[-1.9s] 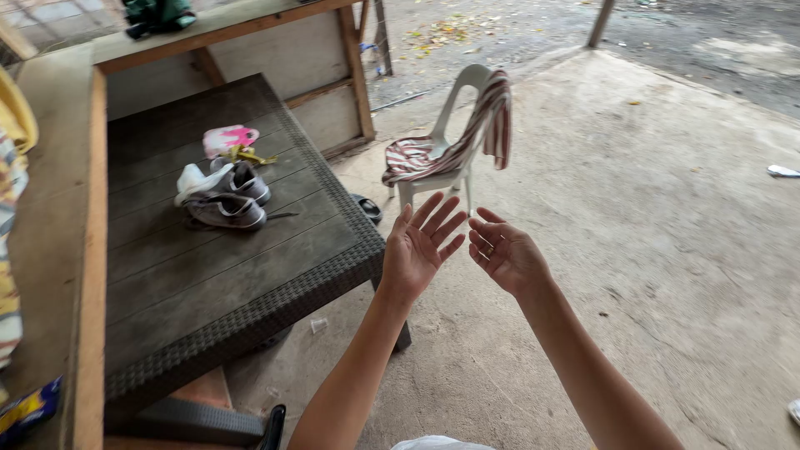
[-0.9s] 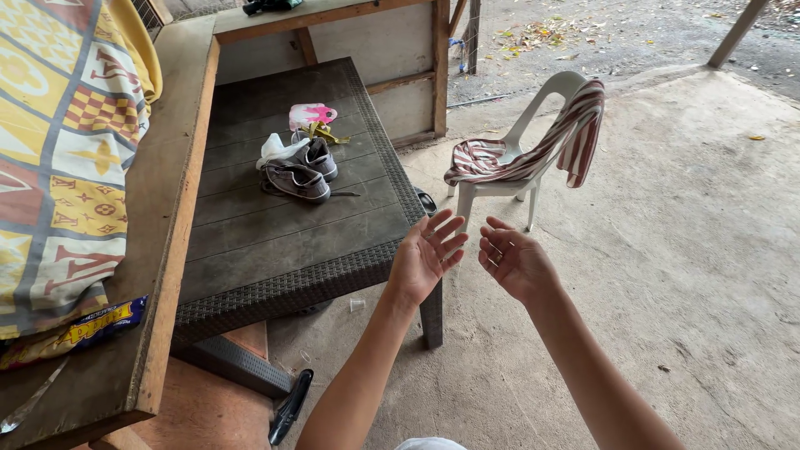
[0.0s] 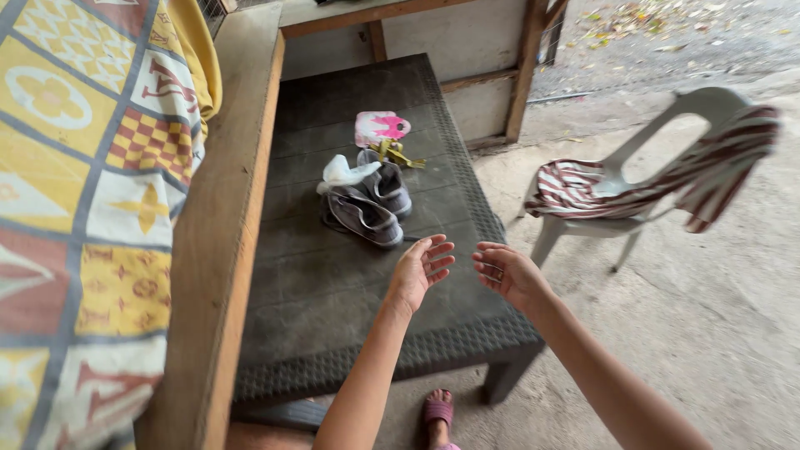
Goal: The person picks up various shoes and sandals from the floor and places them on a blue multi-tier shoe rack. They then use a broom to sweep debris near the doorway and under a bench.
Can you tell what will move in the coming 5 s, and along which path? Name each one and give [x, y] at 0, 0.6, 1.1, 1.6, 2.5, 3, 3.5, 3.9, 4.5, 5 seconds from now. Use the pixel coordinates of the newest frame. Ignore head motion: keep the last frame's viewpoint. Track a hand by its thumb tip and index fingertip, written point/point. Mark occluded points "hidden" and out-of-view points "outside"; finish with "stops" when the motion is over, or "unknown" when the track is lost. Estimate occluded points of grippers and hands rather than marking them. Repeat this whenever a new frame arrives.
grey sneaker with white sole: [364, 217] [364, 217] [380, 234] [420, 246] [691, 373] outside outside outside outside outside
grey sneaker with white sole: [386, 185] [386, 185] [433, 219] [512, 242] outside outside outside outside outside outside
left hand: [427, 241]/[442, 238] [392, 224]/[397, 225] [423, 256]/[408, 241] [437, 211]/[427, 215] [764, 404]/[787, 372] outside outside outside outside outside
right hand: [489, 253]/[481, 246] [418, 214]/[410, 187] [444, 234]/[447, 225] [529, 231]/[530, 224] outside outside outside outside outside outside

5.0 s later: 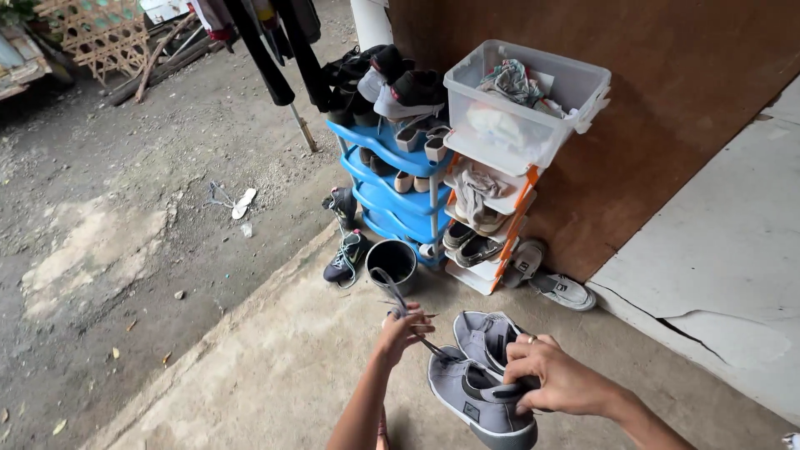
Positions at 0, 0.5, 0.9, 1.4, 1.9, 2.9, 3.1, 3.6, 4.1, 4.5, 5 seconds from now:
grey sneaker with white sole: [480, 404] [377, 288] [396, 267] [415, 244] [417, 232] hidden hidden hidden hidden hidden hidden
grey sneaker with white sole: [494, 344] [407, 258] [425, 246] [445, 243] [448, 242] hidden hidden hidden hidden hidden hidden
left hand: [419, 313]/[417, 305] [403, 254]/[416, 265] [401, 214]/[404, 220] [437, 240]/[437, 236] [442, 235]/[447, 225] [444, 230]/[444, 216] [448, 220]/[448, 203] [563, 250]/[570, 243] outside outside unknown
right hand: [519, 415]/[512, 389] [425, 312]/[430, 309] [426, 291]/[428, 286] [424, 266]/[426, 260] [425, 245]/[435, 237] [448, 243]/[454, 229] [454, 239]/[462, 227] [566, 264]/[566, 262] outside outside unknown

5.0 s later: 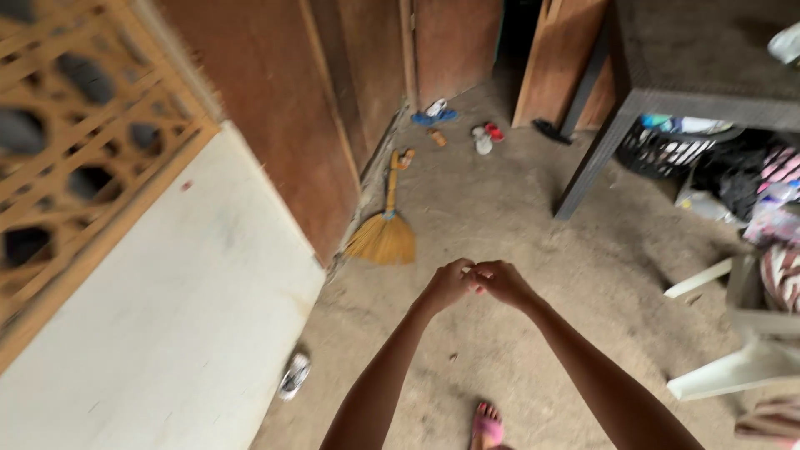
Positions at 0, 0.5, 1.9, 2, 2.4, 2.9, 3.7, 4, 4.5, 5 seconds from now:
orange slide sandal: [406, 159] [406, 159] [406, 159] [406, 159] [406, 159] [407, 156] [424, 57] [432, 56] [436, 71] [433, 127]
orange slide sandal: [438, 138] [438, 138] [438, 138] [438, 138] [438, 138] [434, 141] [425, 116] [410, 107] [422, 130] [414, 152]
left hand: [476, 271]/[475, 266] [492, 150]/[491, 149] [428, 124]/[429, 127] [421, 131]/[423, 134] [402, 153]/[401, 157] [400, 157]/[401, 162] [435, 50]/[432, 47] [437, 52]/[434, 51] [437, 67]/[430, 67] [435, 110]/[424, 128]
right hand: [474, 275]/[470, 277] [489, 150]/[485, 153] [447, 102]/[445, 108] [447, 106]/[444, 110] [434, 117]/[436, 123] [428, 117]/[427, 121] [419, 74]/[426, 78] [415, 70]/[420, 69] [425, 82]/[427, 92] [423, 100]/[419, 110]

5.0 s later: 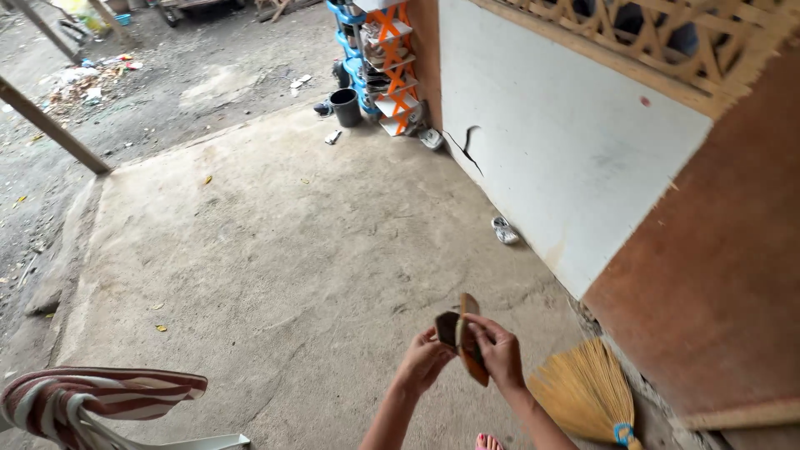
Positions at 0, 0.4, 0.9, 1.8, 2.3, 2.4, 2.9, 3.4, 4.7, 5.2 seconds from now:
orange slide sandal: [448, 331] [430, 272] [342, 188] [314, 127] [278, 88] [266, 90] [261, 66] [263, 50] [270, 52] [271, 47]
orange slide sandal: [471, 339] [443, 275] [383, 182] [348, 115] [298, 113] [296, 99] [277, 84] [271, 57] [294, 60] [287, 34]
left hand: [459, 342]/[458, 325] [432, 278]/[425, 265] [341, 194]/[339, 189] [311, 132]/[315, 129] [276, 91]/[280, 91] [268, 93]/[271, 92] [266, 69]/[271, 69] [263, 50]/[268, 50] [269, 51]/[274, 51] [273, 49]/[279, 49]
right hand: [472, 324]/[466, 313] [443, 252]/[441, 250] [384, 167]/[382, 170] [350, 102]/[348, 104] [299, 103]/[299, 107] [295, 89]/[297, 91] [278, 69]/[281, 69] [271, 42]/[273, 42] [294, 48]/[296, 50] [281, 27]/[284, 27]

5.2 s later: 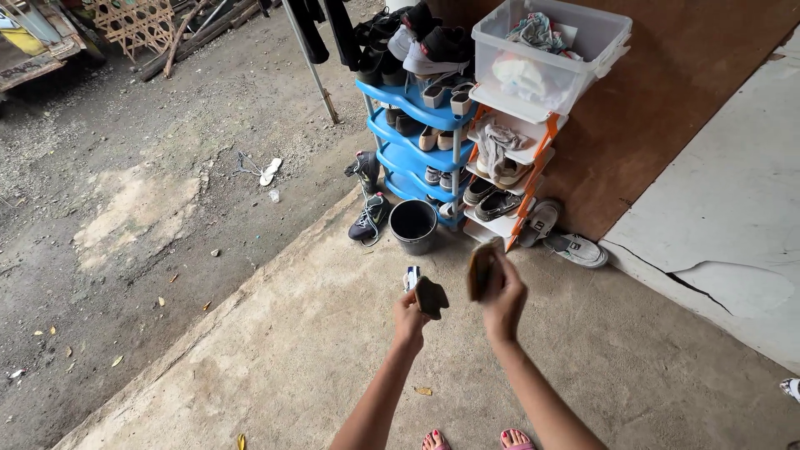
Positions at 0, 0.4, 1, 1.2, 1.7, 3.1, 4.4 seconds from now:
orange slide sandal: [430, 296] [444, 291] [447, 286] [439, 292] [463, 286] [428, 301] [465, 304]
orange slide sandal: [482, 271] [451, 304] [449, 320] [519, 293] [496, 313] [534, 310] [519, 330]
left hand: [435, 298]/[442, 290] [452, 299]/[460, 293] [446, 295]/[452, 289] [437, 296]/[440, 289] [464, 290]/[472, 289] [425, 300]/[431, 295] [452, 299]/[458, 299]
right hand: [484, 274]/[478, 264] [471, 291]/[467, 278] [471, 308]/[461, 299] [521, 300]/[520, 297] [494, 294]/[487, 274] [544, 300]/[539, 303] [516, 314]/[514, 310]

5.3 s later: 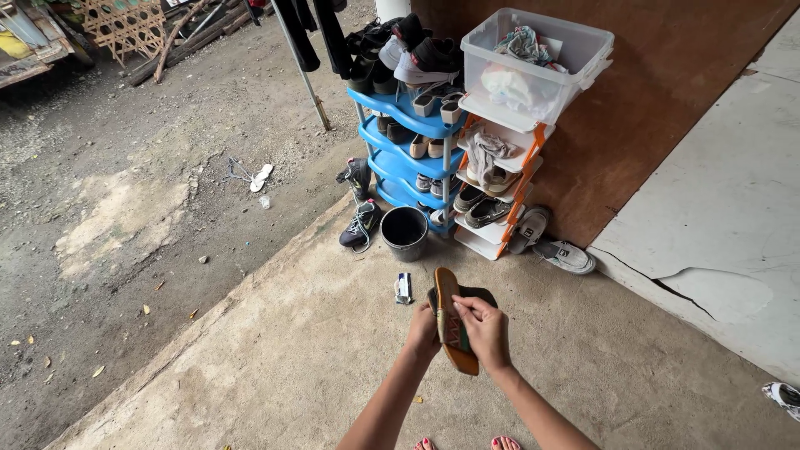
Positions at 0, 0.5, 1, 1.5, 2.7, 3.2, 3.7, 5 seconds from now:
orange slide sandal: [440, 304] [447, 313] [436, 302] [457, 301] [453, 295] [421, 283] [411, 240] [401, 181]
orange slide sandal: [454, 321] [464, 315] [457, 327] [472, 309] [482, 319] [443, 287] [433, 241] [407, 183]
left hand: [453, 305]/[461, 306] [457, 311]/[465, 311] [442, 301]/[449, 298] [452, 293]/[459, 289] [443, 294]/[447, 286] [420, 282]/[415, 272] [406, 243]/[411, 240] [401, 169]/[401, 168]
right hand: [470, 305]/[465, 298] [471, 300]/[465, 296] [474, 314]/[470, 310] [486, 298]/[476, 298] [493, 309]/[488, 308] [454, 284]/[456, 284] [442, 247]/[444, 242] [412, 176]/[418, 172]

